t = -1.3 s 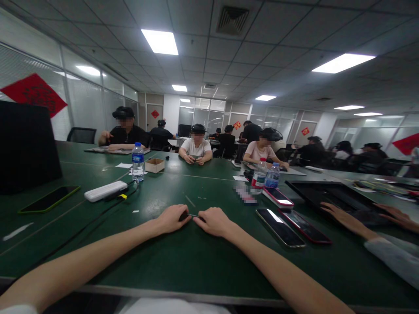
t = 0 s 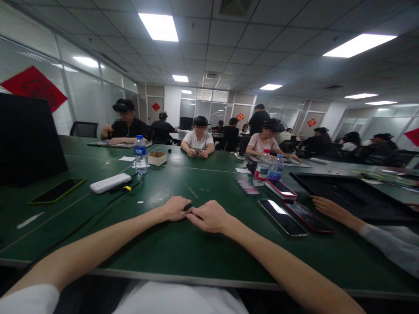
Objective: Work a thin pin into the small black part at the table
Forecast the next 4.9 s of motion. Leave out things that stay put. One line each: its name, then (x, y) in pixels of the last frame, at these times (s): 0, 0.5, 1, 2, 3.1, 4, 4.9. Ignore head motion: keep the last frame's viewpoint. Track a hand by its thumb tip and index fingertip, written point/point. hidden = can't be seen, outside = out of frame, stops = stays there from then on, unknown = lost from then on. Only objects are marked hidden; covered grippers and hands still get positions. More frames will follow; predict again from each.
right hand: (190, 218)/(196, 220) (197, 209)/(206, 212) (195, 212)/(205, 214) (196, 209)/(205, 213) (194, 208)/(203, 211) (196, 208)/(205, 211) (190, 214)/(199, 216)

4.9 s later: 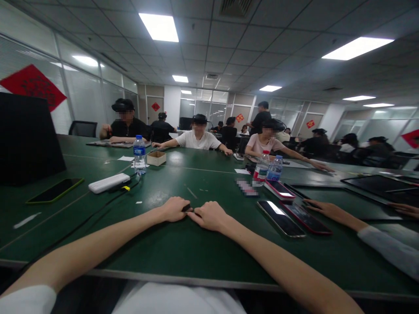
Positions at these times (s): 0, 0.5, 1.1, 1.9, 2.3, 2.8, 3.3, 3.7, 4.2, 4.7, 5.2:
right hand: (189, 214)/(198, 216) (195, 210)/(205, 213) (194, 210)/(203, 212) (196, 209)/(205, 212) (196, 209)/(206, 212) (196, 208)/(205, 212) (196, 208)/(204, 212) (195, 209)/(204, 212) (195, 209)/(205, 213) (195, 208)/(205, 210) (193, 211)/(204, 216)

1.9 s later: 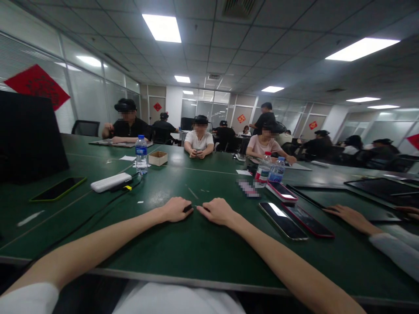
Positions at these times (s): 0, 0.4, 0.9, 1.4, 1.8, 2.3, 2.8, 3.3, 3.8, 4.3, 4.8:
thin metal pin tool: (196, 207) (196, 207) (196, 207) (196, 207) (196, 208) (196, 208) (195, 207) (194, 209) (174, 236) (192, 210) (193, 210)
left hand: (192, 210)/(187, 210) (193, 210)/(187, 210) (192, 210)/(187, 210) (192, 211)/(188, 211) (192, 211)/(188, 211) (193, 211)/(188, 211) (193, 210)/(187, 210) (193, 212)/(187, 212) (193, 211)/(187, 211) (191, 212)/(189, 207) (191, 211)/(191, 201)
right hand: (197, 209)/(206, 213) (197, 209)/(207, 212) (197, 209)/(206, 212) (197, 208)/(205, 213) (196, 209)/(204, 213) (197, 209)/(206, 213) (196, 209)/(206, 211) (194, 211)/(205, 216) (180, 237)/(192, 235) (194, 212)/(204, 215) (194, 211)/(204, 214)

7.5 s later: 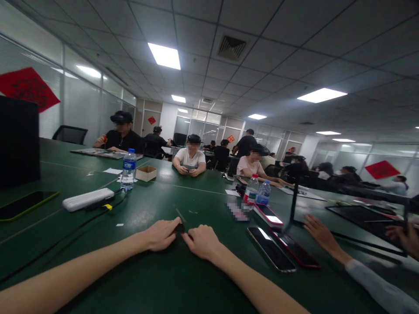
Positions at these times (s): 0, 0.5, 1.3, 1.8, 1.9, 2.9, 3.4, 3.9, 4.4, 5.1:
small black plastic part: (179, 229) (179, 230) (174, 227) (173, 228) (173, 229) (171, 233) (170, 232) (171, 231) (172, 229) (175, 228)
thin metal pin tool: (185, 233) (186, 233) (183, 230) (182, 231) (183, 231) (181, 233) (181, 234) (181, 234) (183, 231) (185, 224)
left hand: (175, 234)/(181, 228) (181, 233)/(184, 228) (175, 231)/(176, 226) (178, 231)/(177, 225) (179, 231)/(178, 226) (178, 234)/(173, 234) (178, 234)/(172, 234) (179, 235)/(173, 232) (181, 232)/(175, 230) (176, 234)/(182, 221)
right hand: (183, 233)/(191, 238) (185, 234)/(193, 238) (183, 234)/(192, 237) (182, 233)/(192, 237) (182, 233)/(192, 236) (181, 239)/(191, 239) (180, 241)/(190, 239) (179, 241)/(190, 239) (180, 237)/(190, 237) (184, 229)/(191, 233)

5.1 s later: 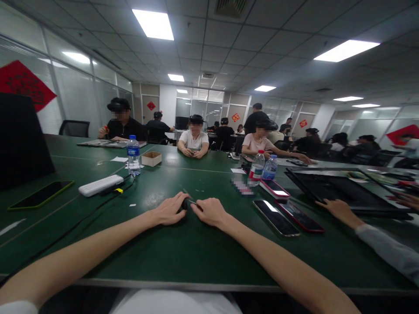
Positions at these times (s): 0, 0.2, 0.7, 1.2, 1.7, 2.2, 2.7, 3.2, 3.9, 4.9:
left hand: (185, 210)/(190, 199) (184, 211)/(191, 199) (184, 210)/(189, 197) (186, 209)/(191, 198) (188, 207)/(187, 200) (188, 207)/(183, 204) (184, 206)/(184, 204) (178, 200)/(179, 208) (177, 202)/(183, 210) (178, 201)/(183, 205)

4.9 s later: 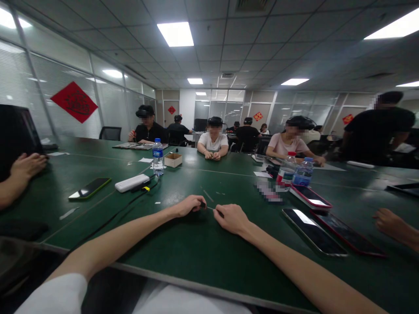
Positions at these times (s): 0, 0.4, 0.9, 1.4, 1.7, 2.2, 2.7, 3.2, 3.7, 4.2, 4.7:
left hand: (200, 205)/(205, 208) (199, 207)/(203, 211) (200, 207)/(204, 211) (200, 210)/(204, 212) (201, 207)/(204, 212) (201, 209)/(209, 207) (209, 212)/(206, 205) (210, 212)/(203, 207) stops

